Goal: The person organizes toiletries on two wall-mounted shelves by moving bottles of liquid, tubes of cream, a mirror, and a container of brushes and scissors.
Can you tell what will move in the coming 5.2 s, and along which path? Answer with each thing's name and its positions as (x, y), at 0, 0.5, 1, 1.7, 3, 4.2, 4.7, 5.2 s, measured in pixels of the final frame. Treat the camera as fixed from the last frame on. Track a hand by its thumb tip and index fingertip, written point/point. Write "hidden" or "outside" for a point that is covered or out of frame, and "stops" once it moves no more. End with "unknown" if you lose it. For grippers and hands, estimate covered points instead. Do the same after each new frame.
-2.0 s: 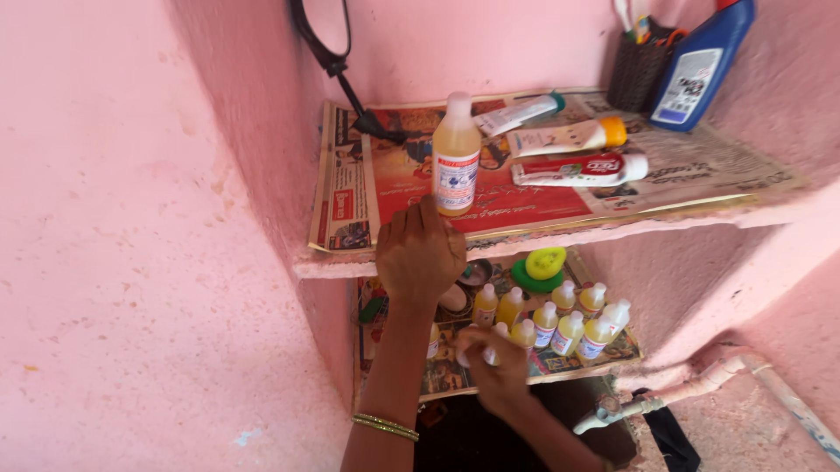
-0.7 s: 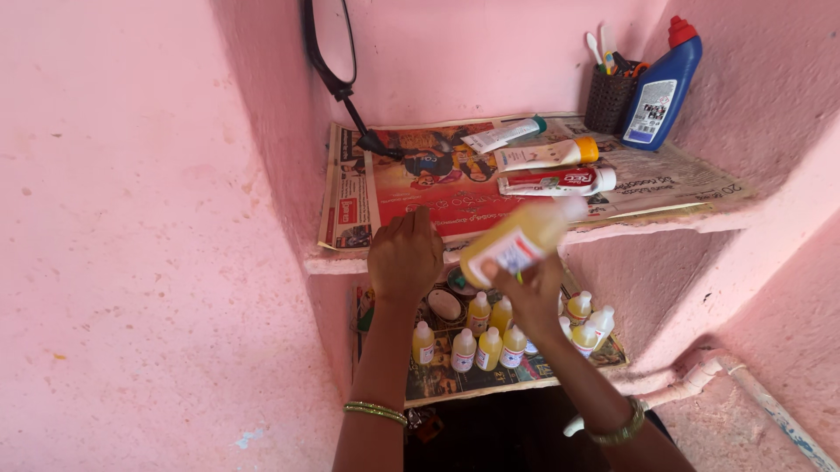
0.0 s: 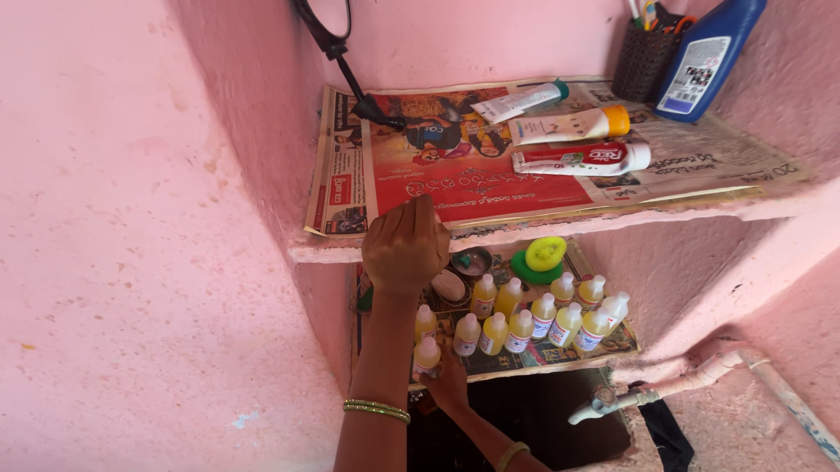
red toothpaste tube with white cap: (581, 159) (581, 159) (581, 159) (581, 159) (567, 135) (558, 77) (562, 112) (568, 114)
cream tube with orange cap: (570, 126) (570, 126) (570, 126) (570, 126) (582, 117) (583, 96) (572, 132) (575, 138)
left hand: (433, 212)/(424, 201) (434, 213)/(426, 197) (429, 212)/(422, 197) (440, 191)/(425, 183) (578, 154)/(564, 119) (578, 124)/(536, 80) (589, 130)/(557, 112) (578, 87)/(575, 60)
right hand: (415, 374)/(430, 346) (411, 368)/(428, 339) (482, 321)/(487, 310) (667, 166)/(659, 156) (670, 159)/(657, 157) (634, 166)/(632, 160) (602, 158)/(631, 108) (596, 156)/(628, 116)

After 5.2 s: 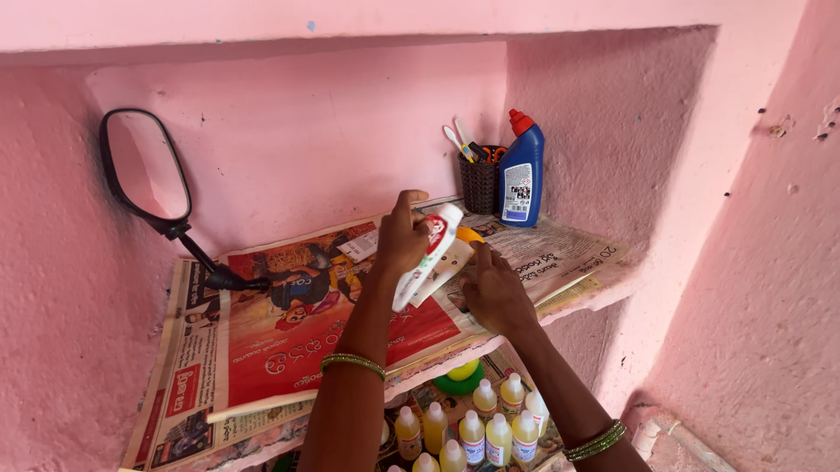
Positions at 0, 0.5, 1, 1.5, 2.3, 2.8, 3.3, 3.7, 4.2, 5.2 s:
red toothpaste tube with white cap: (428, 252) (436, 258) (452, 262) (453, 261) (465, 252) (476, 245) (501, 238) (521, 225) (541, 224) (487, 458)
cream tube with orange cap: (445, 266) (464, 258) (471, 241) (474, 240) (446, 274) hidden hidden hidden (482, 234) outside
white tube with teal cap: (367, 243) (367, 243) (387, 234) (391, 235) (414, 240) (454, 265) (478, 252) (495, 249) (504, 257) outside
left hand: (431, 226)/(424, 203) (436, 247)/(425, 248) (387, 257)/(373, 234) (400, 262)/(392, 258) (427, 241)/(409, 255) (450, 247)/(439, 254) (483, 239)/(478, 227) (470, 273)/(459, 271) (444, 327)/(409, 309) (412, 381)/(374, 346)
right hand: (464, 283)/(478, 243) (453, 265)/(471, 229) (452, 275)/(458, 240) (452, 274)/(461, 240) (466, 266)/(480, 234) (472, 248)/(480, 241) (466, 282)/(487, 218) (477, 271)/(505, 217) (488, 269)/(525, 215) outside/(462, 458)

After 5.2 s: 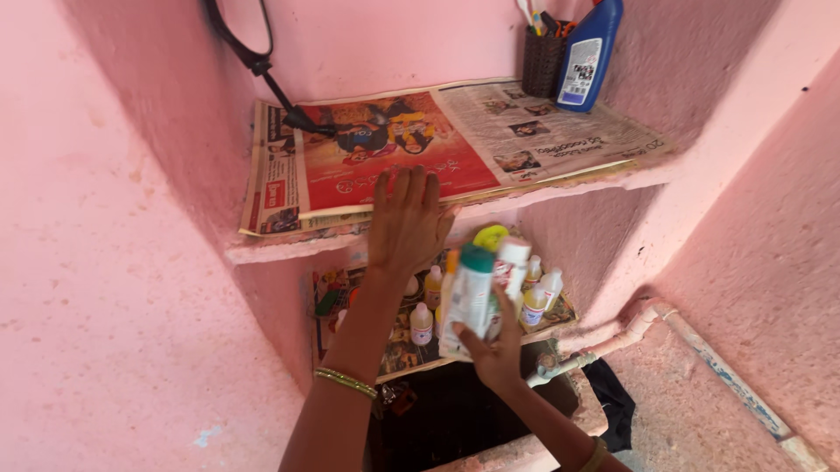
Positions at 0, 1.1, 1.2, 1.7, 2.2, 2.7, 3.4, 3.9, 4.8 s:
white tube with teal cap: (467, 302) (302, 321) (303, 320) (307, 329) (311, 339) (316, 348) stops
black rear-view mirror with stalk: (255, 52) (255, 52) (255, 52) (255, 52) (255, 52) (255, 52) (255, 52) (255, 52) (233, 35)
left hand: (456, 209)/(428, 177) (363, 212)/(336, 205) (362, 211)/(336, 207) (362, 211)/(336, 205) (352, 216)/(336, 212) (377, 203)/(343, 200) (453, 161)/(428, 156) (288, 179)/(273, 165) (296, 192)/(289, 197)
right hand: (458, 326)/(485, 282) (308, 373)/(307, 332) (307, 374)/(305, 334) (308, 377)/(305, 348) (377, 364)/(363, 341) (581, 146)/(576, 130) (578, 148)/(571, 139) (565, 158)/(553, 143) (280, 130)/(295, 86)

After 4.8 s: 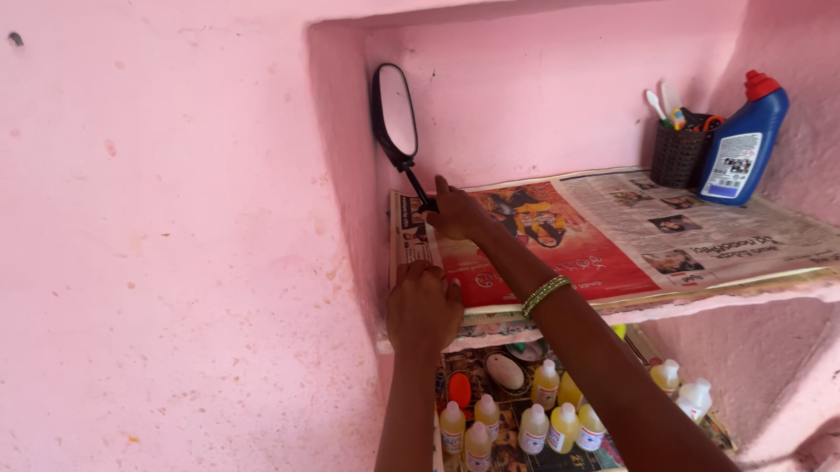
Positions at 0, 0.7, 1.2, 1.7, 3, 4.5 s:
black rear-view mirror with stalk: (399, 138) (412, 150) (422, 141) (525, 172) (744, 400) hidden
left hand: (451, 283)/(441, 286) (456, 282)/(442, 269) (457, 284)/(439, 269) (458, 286)/(441, 277) (662, 278)/(633, 276) (653, 278)/(628, 270)
right hand: (425, 217)/(442, 178) (449, 210)/(461, 200) (475, 180)/(481, 168) (601, 184)/(592, 196) outside (619, 300)/(600, 288)

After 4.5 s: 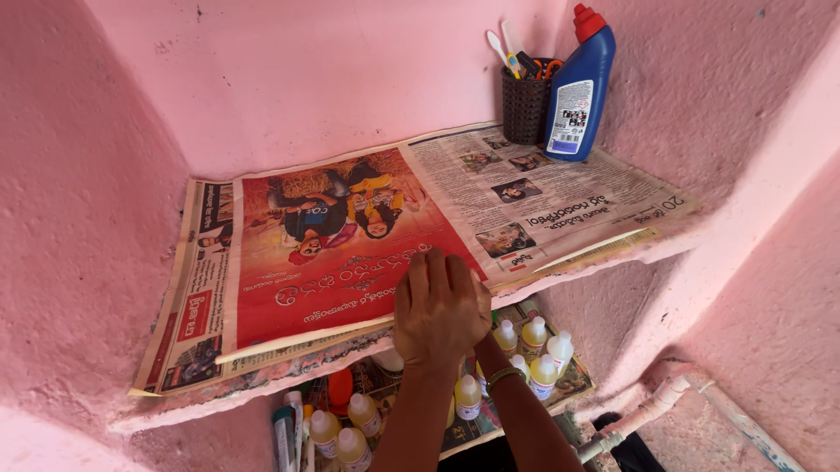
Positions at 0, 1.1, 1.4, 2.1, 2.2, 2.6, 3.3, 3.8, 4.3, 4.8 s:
blue cleaner bottle with red cap: (579, 89) (579, 89) (579, 89) (579, 89) (579, 89) (575, 91) (587, 130) (581, 155) (591, 160) (580, 159)
left hand: (469, 269)/(444, 262) (468, 280)/(447, 282) (466, 277)/(447, 278) (510, 222)/(490, 215) (509, 221)/(491, 215) (510, 224)/(494, 214) (507, 226)/(491, 215) (518, 220)/(504, 199) (368, 273)/(345, 253) (273, 309)/(252, 294)
right hand: (471, 274)/(450, 265) (594, 212)/(592, 199) (589, 216)/(582, 196) (575, 209)/(583, 177) (582, 192)/(593, 155) (576, 109)/(610, 84) (583, 156)/(588, 148) (586, 177)/(592, 166) (565, 192)/(587, 172) (562, 193)/(583, 184)

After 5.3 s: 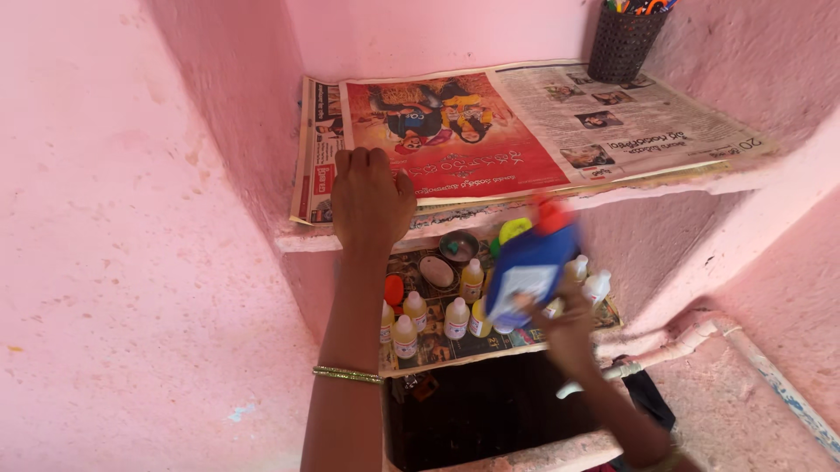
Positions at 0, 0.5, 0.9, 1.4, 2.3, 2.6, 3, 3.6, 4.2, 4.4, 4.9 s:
blue cleaner bottle with red cap: (530, 267) (446, 324) (432, 324) (436, 318) (447, 308) (447, 308) (447, 308) (447, 308) hidden hidden hidden
left hand: (398, 174)/(382, 173) (395, 173)/(379, 173) (395, 173)/(380, 174) (391, 174)/(377, 176) (389, 177)/(376, 179) (390, 177)/(376, 178) (457, 158)/(443, 148) (575, 139)/(565, 130) (576, 138)/(571, 119) stops
right hand: (519, 298)/(528, 294) (437, 343)/(453, 339) (425, 347)/(442, 343) (426, 341)/(444, 337) (645, 151)/(652, 141) (649, 139)/(636, 124) (644, 136)/(635, 124) (641, 132)/(632, 121) (627, 52)/(658, 1) (625, 47)/(649, 11) (654, 32)/(672, 21)

